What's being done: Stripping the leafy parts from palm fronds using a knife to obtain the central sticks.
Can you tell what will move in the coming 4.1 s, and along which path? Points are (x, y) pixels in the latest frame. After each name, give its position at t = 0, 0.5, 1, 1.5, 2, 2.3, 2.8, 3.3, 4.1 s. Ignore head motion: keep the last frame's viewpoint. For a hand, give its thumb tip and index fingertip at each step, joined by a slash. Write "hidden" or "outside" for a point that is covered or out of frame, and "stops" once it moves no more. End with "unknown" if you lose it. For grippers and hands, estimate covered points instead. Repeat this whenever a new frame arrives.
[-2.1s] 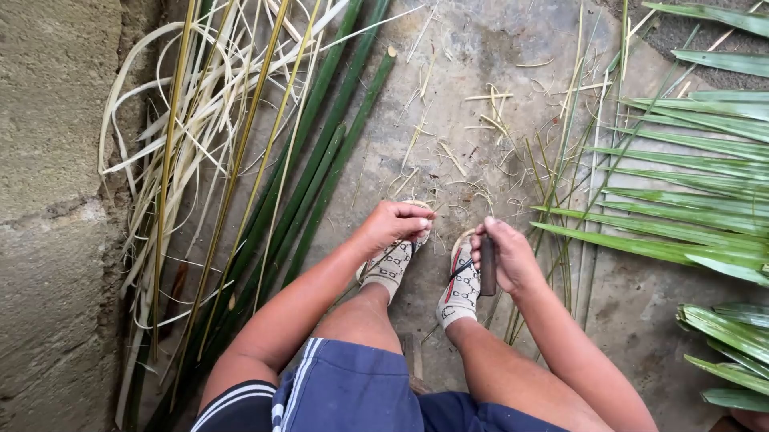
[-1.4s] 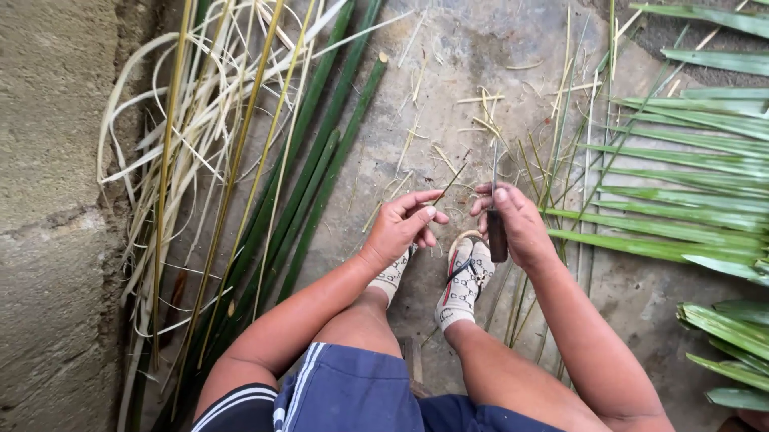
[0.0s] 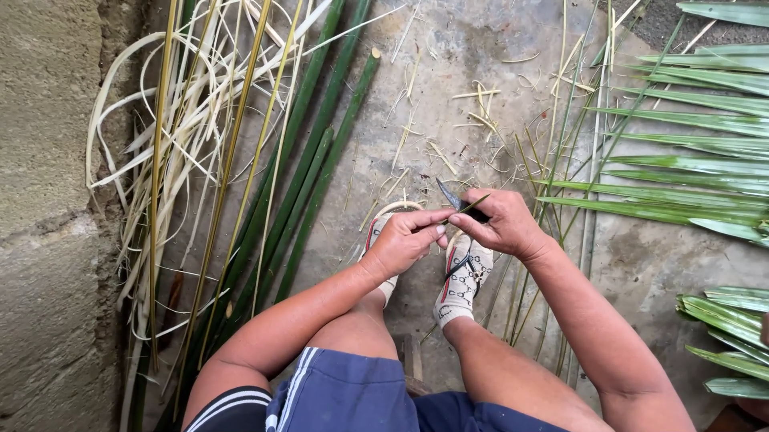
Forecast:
curved knife with wooden handle: (463, 206) (459, 217) (463, 221) (464, 222) (463, 224) (463, 224) (480, 199) (439, 227) (439, 227)
long thin green palm strip: (448, 220) (448, 228) (453, 232) (453, 232) (453, 232) (453, 231) (448, 212) (445, 188) (466, 191)
left hand: (439, 229)/(450, 209) (439, 236)/(453, 219) (441, 237)/(454, 221) (441, 238)/(455, 222) (441, 241)/(454, 226) (441, 240)/(453, 225) (441, 224)/(455, 203) (440, 205)/(447, 179) (454, 203)/(462, 180)
right hand: (455, 217)/(464, 212) (454, 228)/(469, 223) (459, 232)/(471, 228) (459, 230)/(472, 226) (458, 232)/(473, 226) (457, 232)/(475, 227) (464, 221)/(475, 205) (479, 182)/(475, 154) (498, 175)/(497, 170)

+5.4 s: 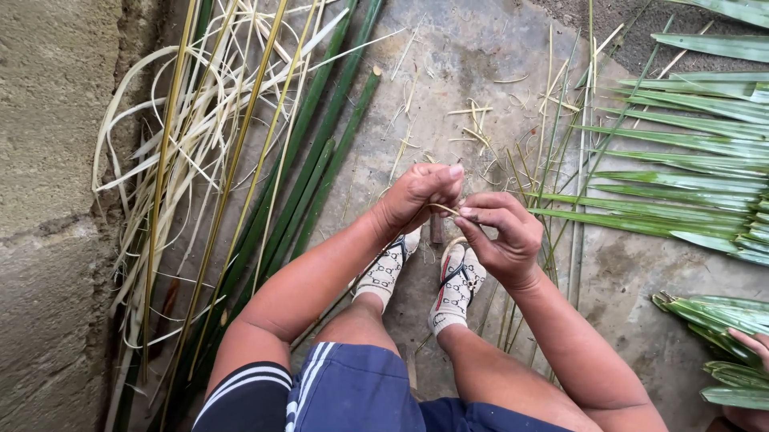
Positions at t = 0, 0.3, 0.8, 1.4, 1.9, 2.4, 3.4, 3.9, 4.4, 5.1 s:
left hand: (457, 165)/(435, 196) (433, 136)/(418, 183) (447, 135)/(438, 182) (442, 128)/(451, 179) (428, 111)/(438, 146) (444, 124)/(447, 163) (430, 122)/(435, 145) (444, 150)/(443, 175) (449, 150)/(457, 182) (450, 149)/(454, 175)
right hand: (457, 217)/(464, 215) (447, 234)/(452, 236) (439, 208)/(444, 199) (421, 219)/(426, 211) (418, 218)/(422, 209) (434, 199)/(442, 191) (422, 215)/(428, 206) stops

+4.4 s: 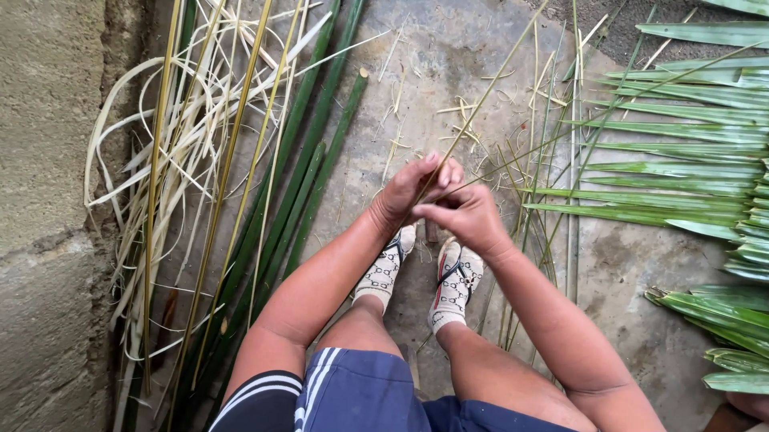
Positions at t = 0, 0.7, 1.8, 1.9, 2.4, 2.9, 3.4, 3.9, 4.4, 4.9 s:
long thin green palm strip: (415, 205) (413, 207) (425, 202) (419, 211) (432, 194) (435, 193) (419, 207) (427, 196) (409, 216) (424, 200)
left hand: (435, 149)/(445, 181) (436, 148)/(442, 174) (436, 141)/(440, 160) (429, 133)/(435, 151) (442, 144)/(446, 162) (447, 152)/(452, 172) (430, 124)/(440, 145) (438, 132)/(441, 150) (422, 117)/(435, 136) (433, 131)/(439, 151)
right hand: (418, 212)/(421, 206) (416, 212)/(421, 203) (425, 209)/(431, 200) (421, 217)/(428, 207) (435, 200)/(442, 191) (437, 198)/(445, 195) (418, 213)/(425, 206) (426, 203)/(435, 192) (408, 224)/(415, 214) (426, 204)/(434, 197)

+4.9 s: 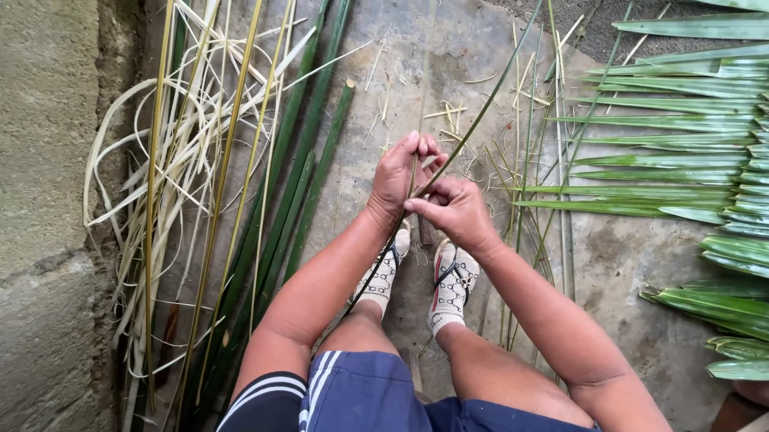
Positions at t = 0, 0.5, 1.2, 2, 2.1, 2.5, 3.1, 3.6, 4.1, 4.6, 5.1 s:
long thin green palm strip: (408, 200) (417, 185) (417, 186) (415, 181) (415, 181) (403, 213) (405, 214) (413, 194) (416, 185) (402, 212) (406, 211)
left hand: (413, 132)/(420, 151) (423, 141)/(430, 161) (420, 141)/(430, 158) (413, 130)/(421, 152) (411, 129)/(419, 149) (399, 121)/(413, 138) (400, 123)/(413, 138) (407, 142)/(414, 156) (415, 147)/(426, 163) (400, 133)/(415, 150) (403, 136)/(413, 151)
right hand: (411, 204)/(419, 196) (420, 191)/(426, 182) (419, 193)/(427, 185) (415, 184)/(421, 179) (417, 184)/(424, 179) (404, 215)/(411, 210) (406, 220)/(413, 209) (414, 198)/(418, 189) (418, 191)/(421, 184) (405, 218)/(408, 209) (406, 220)/(411, 210)

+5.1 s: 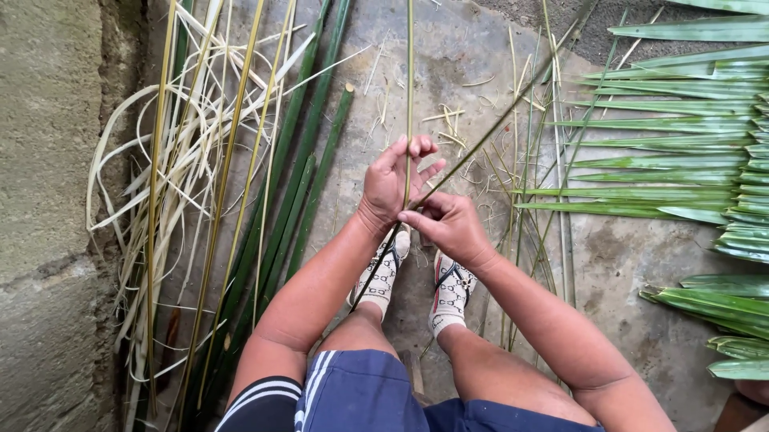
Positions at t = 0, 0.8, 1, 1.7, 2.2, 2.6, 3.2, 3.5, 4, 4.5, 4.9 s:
long thin green palm strip: (405, 210) (415, 198) (424, 181) (410, 194) (413, 178) (408, 185) (419, 184) (405, 193) (406, 195) (390, 226) (387, 230)
left hand: (401, 135)/(411, 151) (417, 141)/(434, 165) (423, 138)/(430, 156) (410, 105)/(426, 124) (401, 104)/(413, 122) (403, 143)/(413, 156) (412, 158)/(428, 166) (400, 140)/(411, 149) (399, 162)/(410, 173) (385, 160)/(394, 170) (385, 197)/(393, 211)
right hand: (405, 219)/(409, 209) (415, 203)/(421, 196) (426, 183)/(431, 179) (412, 198)/(416, 191) (413, 179)/(419, 174) (410, 187)/(413, 182) (421, 191)/(424, 182) (404, 198)/(409, 186) (410, 199)/(411, 193) (392, 230)/(391, 218) (390, 233)/(391, 229)

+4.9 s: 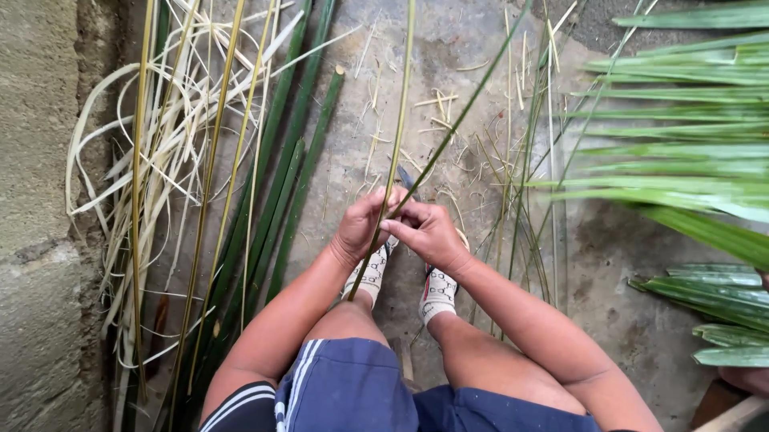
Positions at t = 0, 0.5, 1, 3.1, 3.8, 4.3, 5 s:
long thin green palm strip: (383, 221) (364, 255) (361, 261) hidden hidden hidden hidden
left hand: (382, 187)/(390, 202) (357, 178)/(366, 196) (351, 217)/(362, 243) (295, 319)/(279, 294) (273, 338)/(271, 326) (264, 339)/(267, 325) (290, 256)/(276, 240)
right hand: (387, 224)/(388, 220) (374, 260)/(371, 249) (372, 266)/(363, 260) unknown

